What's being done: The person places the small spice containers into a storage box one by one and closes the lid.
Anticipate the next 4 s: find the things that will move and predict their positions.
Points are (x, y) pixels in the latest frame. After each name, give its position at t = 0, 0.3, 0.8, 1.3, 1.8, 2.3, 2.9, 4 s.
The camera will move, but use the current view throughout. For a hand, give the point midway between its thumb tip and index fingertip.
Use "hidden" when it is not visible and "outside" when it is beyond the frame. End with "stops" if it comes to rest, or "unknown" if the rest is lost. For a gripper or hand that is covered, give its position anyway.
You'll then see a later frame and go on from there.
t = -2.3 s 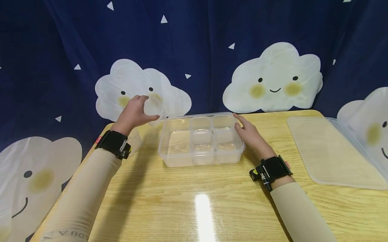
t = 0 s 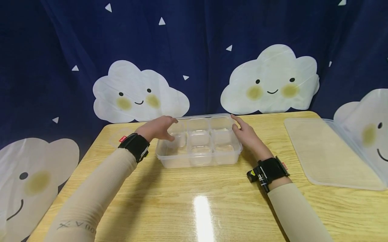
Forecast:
left hand: (177, 130) (178, 130) (179, 131) (180, 132) (181, 132) (180, 132) (158, 127) (123, 138)

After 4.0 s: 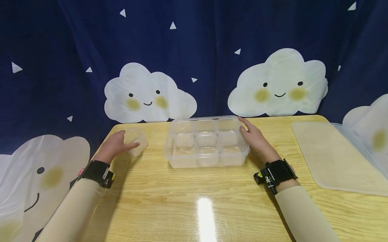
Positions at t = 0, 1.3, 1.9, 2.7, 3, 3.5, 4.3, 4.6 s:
small clear spice container: (135, 141) (147, 128) (185, 125) (200, 138) (199, 141) (197, 148) stops
left hand: (133, 138) (145, 121) (173, 118) (182, 135) (181, 139) (180, 150) (176, 158) (176, 158)

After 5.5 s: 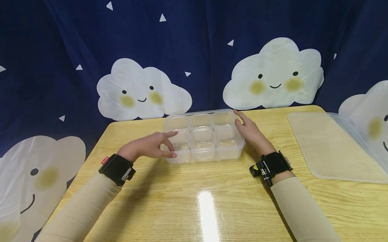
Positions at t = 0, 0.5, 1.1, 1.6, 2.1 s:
left hand: (175, 157) (179, 140) (178, 133) (178, 133) (179, 148)

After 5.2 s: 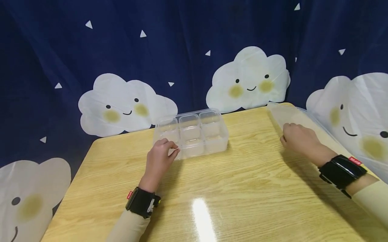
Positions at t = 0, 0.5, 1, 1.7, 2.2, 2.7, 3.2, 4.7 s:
translucent plastic box lid: (299, 130) (291, 114) (264, 104) (234, 134) (215, 126) (193, 115) (189, 123) (190, 128)
left hand: (180, 149) (178, 150) (181, 142) (185, 136) (169, 131) (155, 125) (155, 132) (156, 140)
right hand: (289, 136) (313, 101) (313, 89) (275, 105) (257, 105) (235, 116) (227, 125) (226, 127)

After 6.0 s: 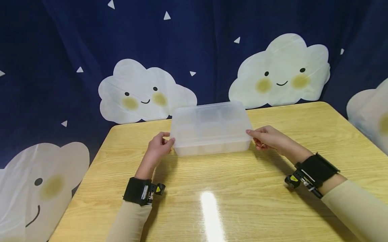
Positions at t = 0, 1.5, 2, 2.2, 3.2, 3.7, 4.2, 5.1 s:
translucent plastic box lid: (210, 124) (210, 129) stops
left hand: (174, 136) (173, 137) (173, 137) (174, 137) (173, 137) (172, 138) (173, 133) (178, 117)
right hand: (253, 137) (243, 114) (241, 111) (240, 110) (244, 117) (248, 125) stops

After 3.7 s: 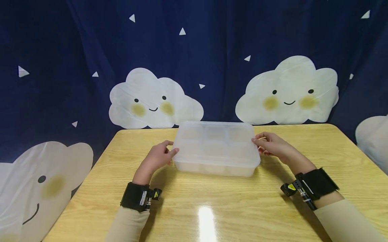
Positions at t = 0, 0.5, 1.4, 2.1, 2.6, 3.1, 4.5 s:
clear plastic storage box: (216, 152) (216, 151) (216, 151) (216, 151) (215, 152) (215, 152) (215, 141)
translucent plastic box lid: (216, 143) (216, 142) (216, 142) (216, 142) (215, 143) (215, 143) (215, 133)
left hand: (178, 146) (178, 142) (185, 126) (186, 126) (181, 137) (180, 138) (183, 145)
right hand: (254, 139) (254, 136) (254, 137) (254, 137) (253, 138) (254, 137) (247, 146)

